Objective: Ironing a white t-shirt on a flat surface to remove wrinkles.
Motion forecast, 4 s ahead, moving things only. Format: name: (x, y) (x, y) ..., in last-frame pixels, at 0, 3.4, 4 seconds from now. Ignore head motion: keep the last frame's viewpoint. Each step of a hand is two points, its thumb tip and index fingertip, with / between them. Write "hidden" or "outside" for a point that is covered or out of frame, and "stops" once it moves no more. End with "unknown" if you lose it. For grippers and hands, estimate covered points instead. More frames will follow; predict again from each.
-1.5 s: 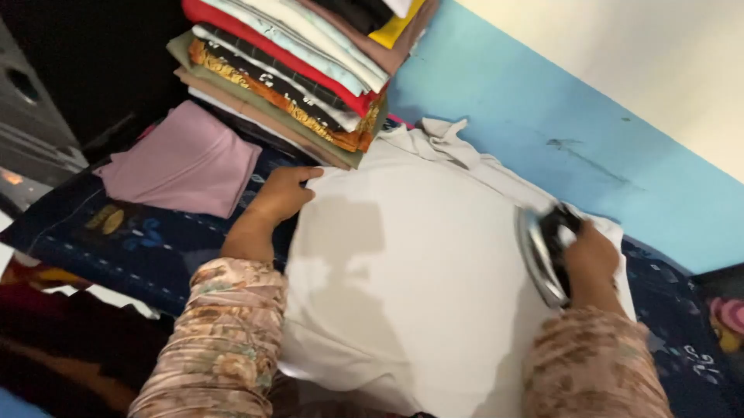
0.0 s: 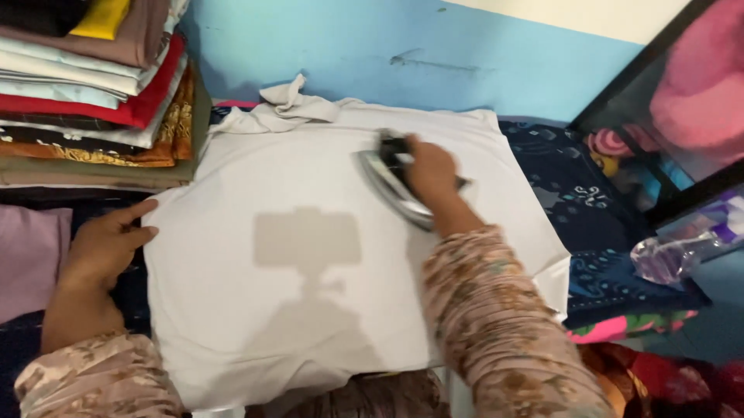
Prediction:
black and silver clothes iron: (401, 180) (517, 177) (394, 243)
left hand: (153, 230)/(152, 202) (124, 240)/(126, 212) (158, 222)/(158, 194)
right hand: (410, 159)/(407, 142) (543, 166)/(539, 144) (426, 226)/(397, 205)

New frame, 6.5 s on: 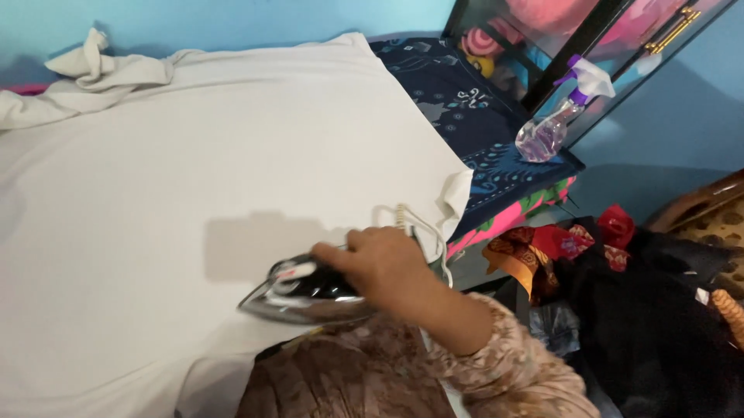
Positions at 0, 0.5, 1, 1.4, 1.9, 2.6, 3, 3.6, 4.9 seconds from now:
black and silver clothes iron: (316, 290) (453, 159) (429, 140) (433, 141) (415, 183) (291, 229) (423, 153) (256, 273) (391, 129)
white t-shirt: (215, 203) (215, 203) (215, 203) (215, 203) (215, 203) (215, 203) (215, 203) (221, 225) (223, 220)
right hand: (341, 263)/(307, 249) (479, 134)/(473, 116) (450, 125)/(445, 110) (450, 125)/(451, 116) (430, 169)/(424, 147) (306, 205)/(304, 193) (402, 148)/(399, 134) (274, 242)/(249, 225) (414, 111)/(412, 106)

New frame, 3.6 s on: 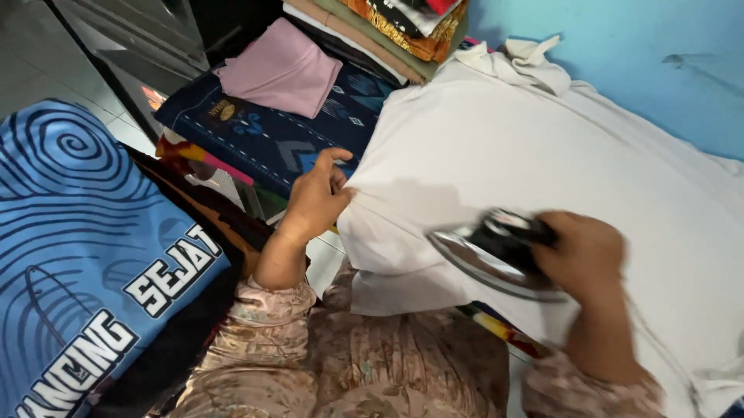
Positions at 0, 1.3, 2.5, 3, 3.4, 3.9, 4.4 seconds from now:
black and silver clothes iron: (502, 253) (721, 267) (659, 263) (456, 188) (492, 230) (584, 279) (432, 190)
white t-shirt: (541, 203) (516, 201) (531, 184) (542, 193) (546, 184) (525, 180) (544, 184)
left hand: (350, 192)/(348, 159) (327, 190)/(332, 172) (464, 286)/(472, 262) (359, 217)/(356, 211) (351, 202)/(335, 181) (349, 199)/(341, 180) (337, 202)/(318, 177)
right hand: (540, 248)/(536, 220) outside (677, 255)/(684, 237) (475, 173)/(478, 153) (512, 214)/(513, 197) (619, 267)/(626, 249) (461, 179)/(461, 157)

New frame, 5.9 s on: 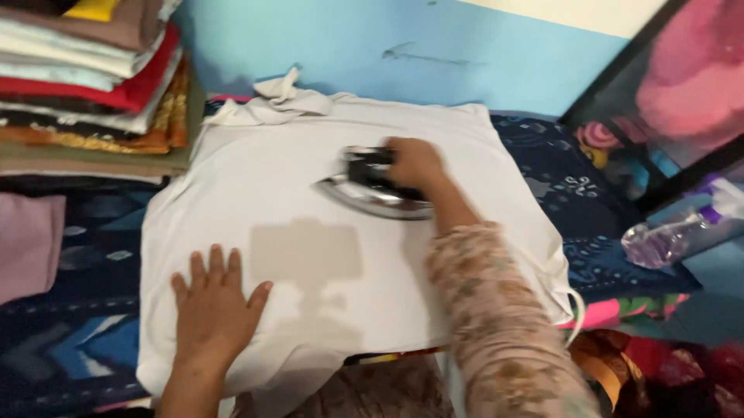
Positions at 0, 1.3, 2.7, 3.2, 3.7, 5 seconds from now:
black and silver clothes iron: (378, 183) (490, 240) (492, 258) (358, 283) (532, 211) (491, 197)
left hand: (267, 283)/(232, 250) (235, 271)/(215, 248) (206, 275)/(199, 249) (211, 278)/(212, 259) (193, 271)/(196, 249) (193, 271)/(193, 255)
right hand: (391, 170)/(385, 156) (513, 231)/(507, 218) (518, 248)/(514, 239) (389, 243)/(374, 240) (556, 201)/(553, 183) (507, 188)/(505, 162)

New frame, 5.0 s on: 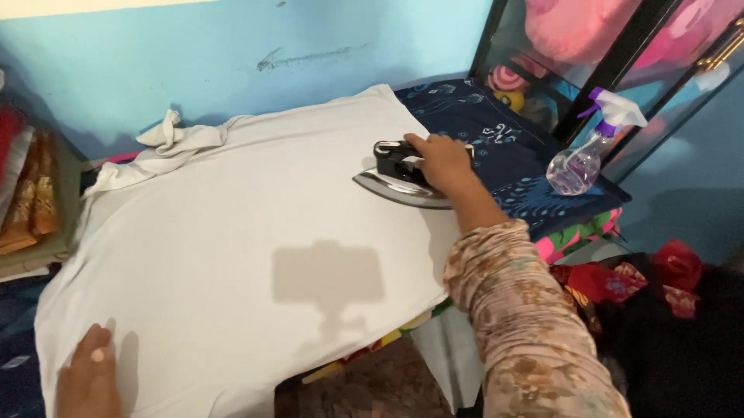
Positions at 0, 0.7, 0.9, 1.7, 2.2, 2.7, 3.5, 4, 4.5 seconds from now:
black and silver clothes iron: (407, 174) (422, 174) (422, 174) (422, 174) (415, 174) (408, 207) (422, 259) (448, 223) (232, 289)
white t-shirt: (262, 250) (255, 238) (252, 237) (241, 271) stops
left hand: (101, 349)/(103, 331) (124, 356)/(113, 340) (112, 355)/(110, 331) (120, 360)/(108, 334) (127, 347)/(115, 325) (126, 349)/(116, 326) (136, 352)/(118, 329) (135, 340)/(116, 321) (89, 352)/(84, 333)
right hand: (413, 163)/(404, 138) (485, 234)/(485, 222) (508, 250)/(499, 245) (526, 284)/(529, 277) (442, 169)/(432, 133) (420, 191)/(413, 181) (443, 245)/(435, 231) (457, 209)/(449, 188) (231, 273)/(197, 256)

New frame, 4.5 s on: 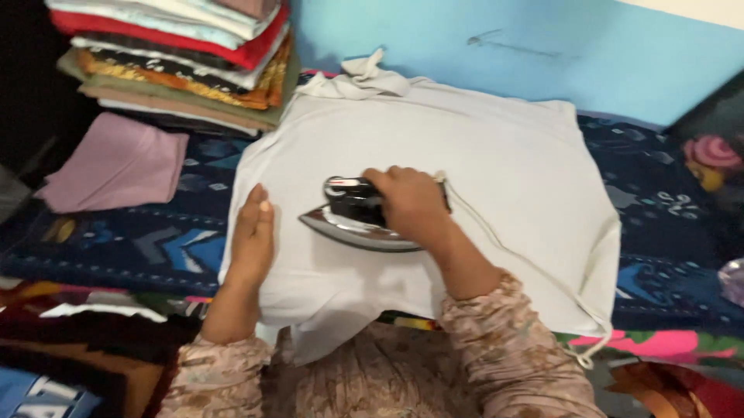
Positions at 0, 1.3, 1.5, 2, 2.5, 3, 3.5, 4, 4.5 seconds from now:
black and silver clothes iron: (366, 215) (429, 176) (345, 173) (437, 157) (609, 200) (488, 137) (412, 118) (598, 168) (476, 187)
left hand: (265, 204)/(261, 189) (235, 207)/(241, 191) (227, 207)/(233, 191) (243, 180)/(232, 172) (401, 191)/(391, 164) (402, 204)/(393, 172) (400, 205)/(392, 171) (403, 201)/(393, 170) (381, 168)/(381, 145)
right hand: (386, 199)/(369, 172) (444, 163)/(443, 149) (361, 158)/(354, 141) (457, 143)/(453, 123) (634, 185)/(651, 167) (505, 120)/(501, 109) (437, 95)/(428, 87) (621, 143)/(633, 138) (498, 170)/(498, 157)

